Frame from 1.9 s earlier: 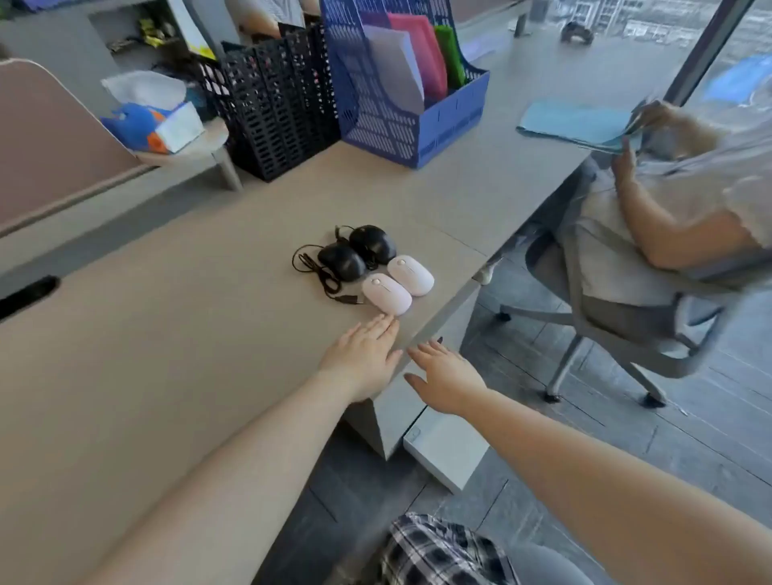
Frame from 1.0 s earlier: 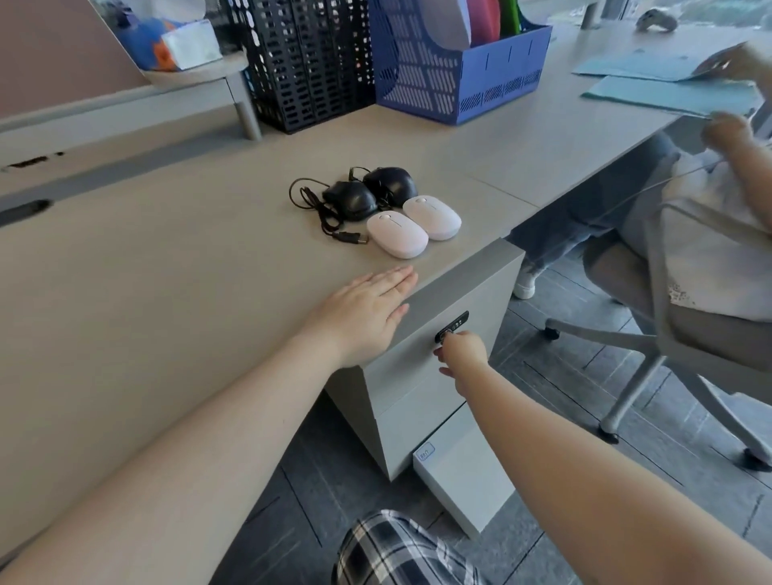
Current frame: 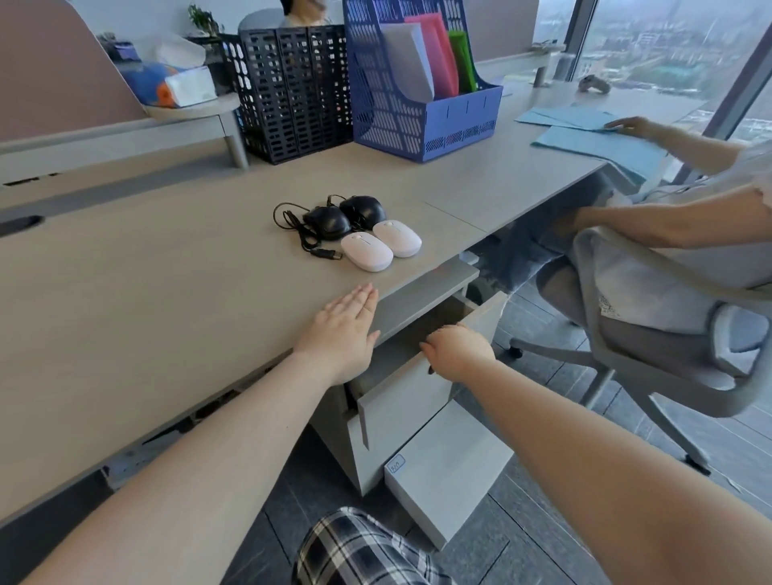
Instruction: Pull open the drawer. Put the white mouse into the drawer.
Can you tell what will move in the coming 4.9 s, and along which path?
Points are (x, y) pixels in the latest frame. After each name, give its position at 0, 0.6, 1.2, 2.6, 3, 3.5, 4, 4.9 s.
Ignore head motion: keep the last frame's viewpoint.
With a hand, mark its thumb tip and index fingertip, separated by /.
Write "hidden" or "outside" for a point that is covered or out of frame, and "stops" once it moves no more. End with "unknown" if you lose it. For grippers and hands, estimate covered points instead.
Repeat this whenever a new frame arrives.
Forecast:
light wooden drawer: (425, 374) (471, 424) (482, 416) stops
white wireless mouse: (367, 251) (367, 251) (367, 251) (439, 299) (437, 367) (416, 376) (422, 373) (408, 370)
white wireless mouse: (397, 238) (397, 238) (397, 238) (462, 281) (454, 343) (428, 354) (434, 357) (433, 357)
left hand: (377, 323)/(371, 280) (381, 335)/(370, 294) (382, 290)/(370, 280) (456, 308)/(419, 287) (446, 368)/(417, 346) (436, 385)/(405, 352) (437, 378)/(412, 348) (346, 239)/(330, 210)
right hand: (423, 336)/(432, 354) (511, 394)/(534, 412) (448, 309)/(456, 324) (456, 292)/(475, 293) (455, 356)/(467, 340) (431, 365)/(441, 354) (435, 345)/(446, 346) (374, 229)/(382, 204)

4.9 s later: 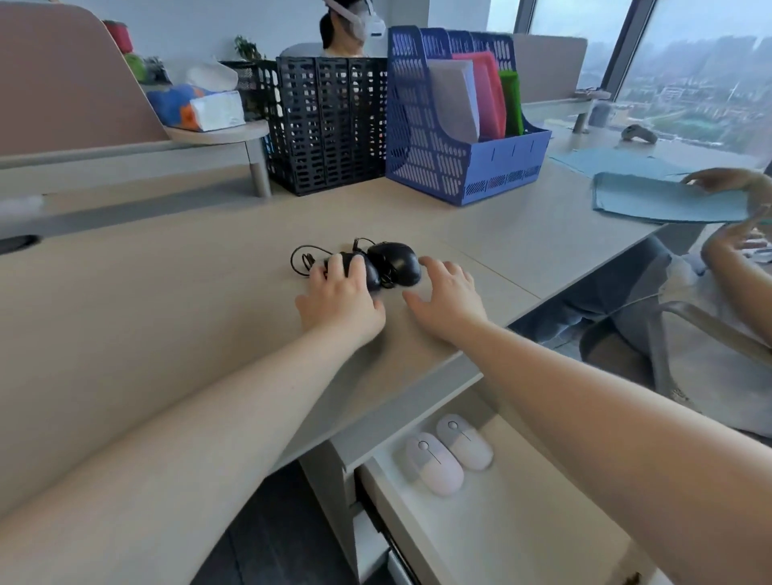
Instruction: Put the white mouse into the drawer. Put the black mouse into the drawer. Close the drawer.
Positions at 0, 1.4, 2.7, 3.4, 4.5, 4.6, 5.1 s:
light wooden drawer: (525, 513) (525, 513) (525, 513) (525, 513) (528, 568) (514, 543) (460, 462)
black wired mouse: (352, 271) (444, 374) (482, 513) (482, 517) (483, 539) stops
black wired mouse: (394, 264) (489, 365) (523, 502) (523, 509) (529, 519) stops
left hand: (374, 297)/(358, 261) (436, 394)/(464, 367) (509, 571)/(510, 517) (508, 550)/(502, 525) (452, 409)/(444, 378) (436, 393)/(424, 349) (414, 338)/(387, 307)
right hand: (408, 288)/(420, 257) (476, 394)/(474, 345) (524, 525)/(513, 474) (525, 546)/(507, 477) (611, 541)/(610, 475) (590, 518)/(593, 454) (510, 396)/(505, 411)

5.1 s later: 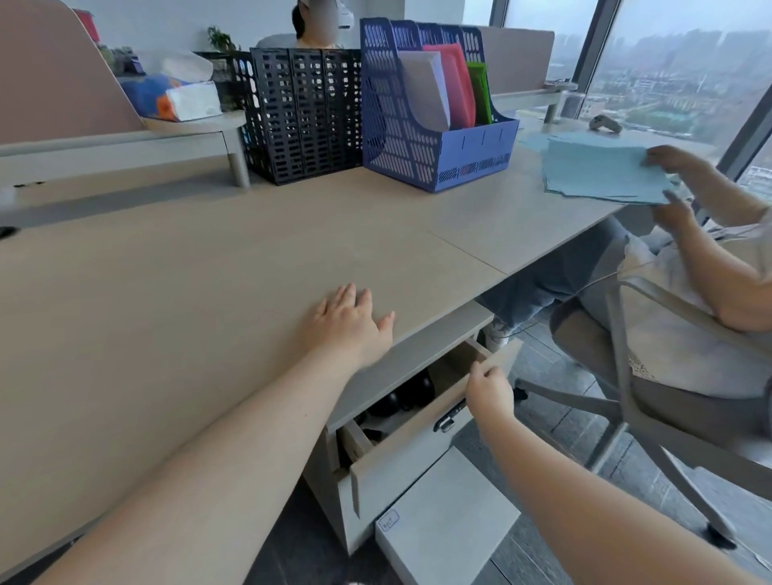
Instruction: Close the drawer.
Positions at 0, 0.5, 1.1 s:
light wooden drawer: (434, 425) (417, 396) (416, 396)
right hand: (479, 363)/(475, 377) (452, 388)/(441, 380) (449, 379)/(449, 370)

